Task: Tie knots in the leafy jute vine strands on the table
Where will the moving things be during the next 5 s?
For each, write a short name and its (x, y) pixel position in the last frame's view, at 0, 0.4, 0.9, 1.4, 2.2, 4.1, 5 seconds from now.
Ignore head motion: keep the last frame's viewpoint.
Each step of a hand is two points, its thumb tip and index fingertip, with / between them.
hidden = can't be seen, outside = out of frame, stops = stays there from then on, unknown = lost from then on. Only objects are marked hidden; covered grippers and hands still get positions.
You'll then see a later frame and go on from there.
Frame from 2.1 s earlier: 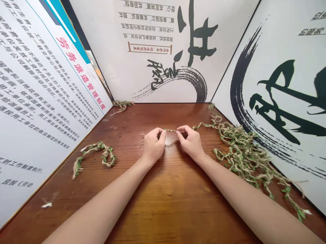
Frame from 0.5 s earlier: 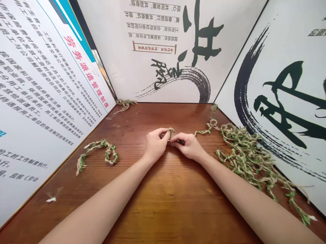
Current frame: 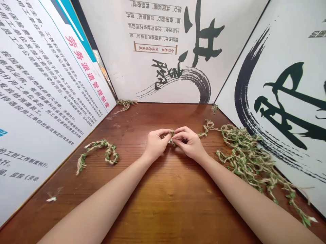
leafy jute vine strand: (172, 136) (174, 139) (175, 140) (175, 142) (183, 137) (177, 136) (180, 132)
left hand: (173, 134)/(175, 134) (175, 137)/(176, 138) (176, 136)/(176, 136) (178, 137)/(176, 137) (178, 138)/(177, 139) (174, 133)/(170, 134) (171, 130)/(166, 131)
right hand: (173, 139)/(172, 141) (175, 137)/(176, 136) (176, 138)/(176, 137) (176, 140)/(177, 135) (183, 134)/(182, 133) (185, 123)/(181, 116) (201, 122)/(203, 121)

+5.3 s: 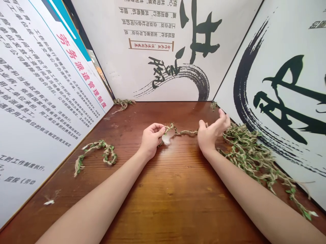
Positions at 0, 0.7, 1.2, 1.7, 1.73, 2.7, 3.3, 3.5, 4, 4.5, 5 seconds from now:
leafy jute vine strand: (184, 132) (173, 132) (175, 128) (174, 132) (173, 133) (174, 131) (173, 130) (174, 130) (171, 131) (171, 133) (175, 138)
left hand: (169, 128)/(164, 129) (167, 130)/(166, 127) (162, 130)/(161, 126) (165, 135)/(163, 119) (167, 136)/(167, 120) (174, 133)/(177, 140) (178, 135)/(173, 133) (175, 133)/(173, 134) (172, 132)/(168, 132) (173, 132)/(169, 133) (175, 136)/(171, 136)
right hand: (202, 123)/(218, 108) (177, 131)/(178, 134) (181, 127)/(181, 130) (178, 131)/(177, 133) (177, 131)/(176, 134) (173, 136)/(173, 138) (174, 136)/(173, 127) (176, 135)/(172, 127) (172, 142)/(167, 142) (173, 139)/(170, 140) (170, 138)/(176, 133)

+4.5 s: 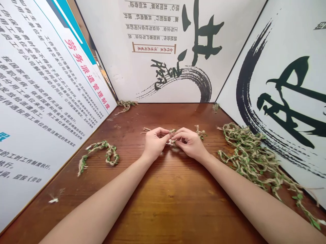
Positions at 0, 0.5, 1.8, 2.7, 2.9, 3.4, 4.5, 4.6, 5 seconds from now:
leafy jute vine strand: (172, 135) (177, 139) (177, 140) (177, 138) (176, 139) (177, 137) (181, 134) (181, 131) (171, 126)
left hand: (175, 134)/(171, 135) (176, 138)/(173, 138) (176, 134)/(172, 136) (174, 133)/(172, 135) (173, 133)/(171, 135) (172, 134)/(171, 135) (174, 134)/(172, 135) (174, 133)/(171, 135) (165, 128)/(163, 130)
right hand: (174, 141)/(171, 142) (171, 139)/(177, 135) (176, 137)/(176, 135) (177, 137)/(175, 136) (175, 139)/(177, 139) (185, 132)/(182, 125) (192, 123)/(189, 118) (193, 121)/(185, 127) (184, 129)/(183, 151)

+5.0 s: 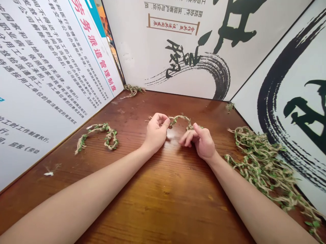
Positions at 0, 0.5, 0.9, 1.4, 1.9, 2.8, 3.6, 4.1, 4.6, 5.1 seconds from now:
leafy jute vine strand: (177, 119) (181, 128) (183, 127) (185, 126) (180, 132) (181, 123) (173, 131) (171, 130) (178, 131) (179, 129)
left hand: (171, 119)/(167, 121) (179, 127)/(178, 128) (179, 129)/(178, 126) (177, 129)/(179, 127) (177, 129)/(177, 123) (179, 127)/(180, 129) (178, 124)/(175, 125) (178, 122)/(172, 122) (186, 130)/(176, 130) (183, 127)/(179, 130)
right hand: (193, 124)/(187, 147) (184, 125)/(179, 120) (190, 121)/(189, 112) (197, 120)/(200, 110) (184, 125)/(186, 112) (187, 124)/(188, 122) (181, 129)/(181, 122) (185, 127)/(183, 129) (182, 130)/(178, 130) (186, 127)/(184, 123)

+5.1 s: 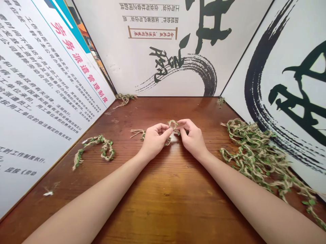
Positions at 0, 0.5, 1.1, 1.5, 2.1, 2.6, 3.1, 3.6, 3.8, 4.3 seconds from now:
leafy jute vine strand: (172, 131) (171, 134) (173, 135) (173, 134) (173, 136) (172, 139) (175, 141) (174, 139) (175, 140) (174, 137)
left hand: (175, 129)/(172, 132) (174, 130)/(169, 131) (175, 134)/(173, 129) (174, 129)/(168, 125) (176, 132)/(172, 127) (175, 130)/(171, 129) (175, 134)/(174, 127) (170, 137)/(169, 118) (175, 137)/(168, 117) (169, 137)/(173, 120)
right hand: (179, 128)/(177, 124) (171, 134)/(173, 120) (174, 129)/(177, 122) (177, 129)/(179, 121) (174, 132)/(177, 125) (172, 133)/(171, 127) (173, 129)/(175, 128) (172, 128)/(174, 129) (173, 129)/(174, 128) (172, 132)/(172, 131)

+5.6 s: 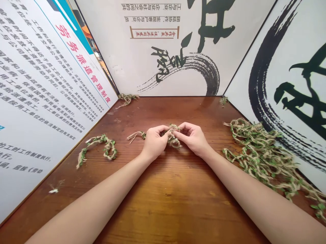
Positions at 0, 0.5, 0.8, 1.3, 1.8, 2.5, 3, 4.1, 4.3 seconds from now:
leafy jute vine strand: (173, 137) (175, 138) (174, 138) (174, 137) (178, 134) (175, 129) hidden (174, 131) (175, 132)
right hand: (172, 133)/(177, 134) (177, 135)/(183, 132) (180, 132)/(181, 129) (180, 139)/(176, 124) (181, 124)/(180, 123) (188, 120)/(185, 118) (185, 122)/(187, 130) (185, 121)/(183, 118) (189, 120)/(188, 117)

